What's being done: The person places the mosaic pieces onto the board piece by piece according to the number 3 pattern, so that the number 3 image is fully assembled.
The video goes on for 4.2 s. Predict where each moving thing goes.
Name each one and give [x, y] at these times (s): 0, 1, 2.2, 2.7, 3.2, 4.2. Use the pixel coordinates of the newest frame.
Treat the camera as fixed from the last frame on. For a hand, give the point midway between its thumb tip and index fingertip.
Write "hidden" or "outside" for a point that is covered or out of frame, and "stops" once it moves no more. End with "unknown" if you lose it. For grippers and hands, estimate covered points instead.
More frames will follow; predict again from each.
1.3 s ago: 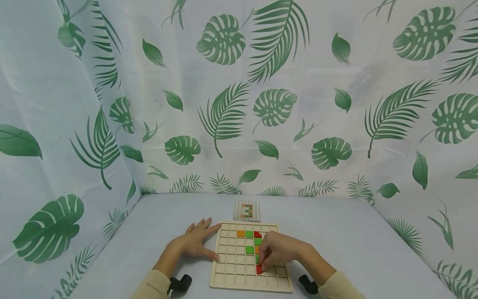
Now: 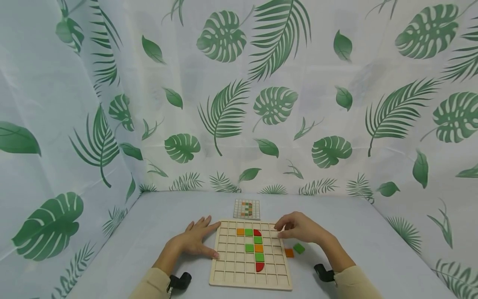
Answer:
green square mosaic tile: [299, 248] [298, 249] [287, 234] [271, 233] [261, 236] [251, 255]
right hand: [283, 232] [300, 246] [291, 233] [277, 230] [268, 232] [258, 252]

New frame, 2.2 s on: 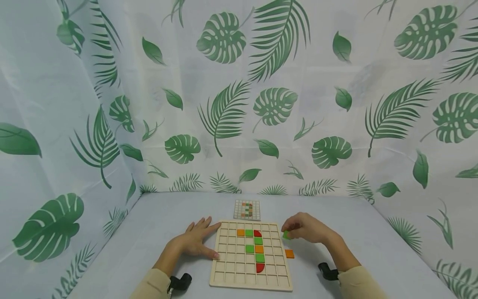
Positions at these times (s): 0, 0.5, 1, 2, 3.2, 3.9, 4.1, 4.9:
green square mosaic tile: [287, 235] [271, 234] [261, 237] [251, 256] [250, 268] stops
right hand: [291, 234] [277, 230] [268, 233] [258, 253] [257, 264] [259, 267] [259, 268] [268, 246]

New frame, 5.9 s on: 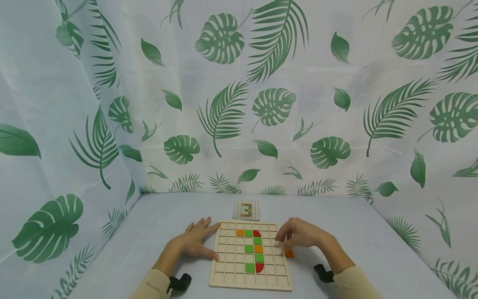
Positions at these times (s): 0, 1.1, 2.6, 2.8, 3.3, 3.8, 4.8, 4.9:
orange square mosaic tile: [289, 253] [287, 254] [271, 234] [267, 234] [258, 235] [253, 236] [245, 245] [244, 247]
right hand: [286, 244] [296, 253] [276, 235] [273, 234] [264, 235] [260, 236] [252, 244] [251, 245]

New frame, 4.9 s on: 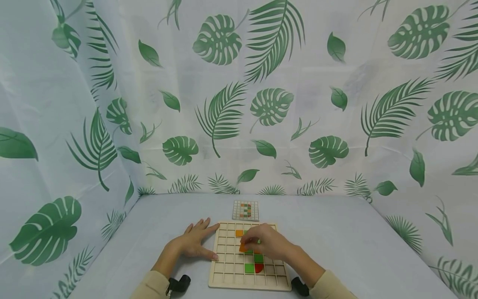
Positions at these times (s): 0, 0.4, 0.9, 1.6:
orange square mosaic tile: [243, 248] [241, 255] [239, 262] [239, 268]
right hand: [250, 246] [249, 255] [247, 260] [247, 265]

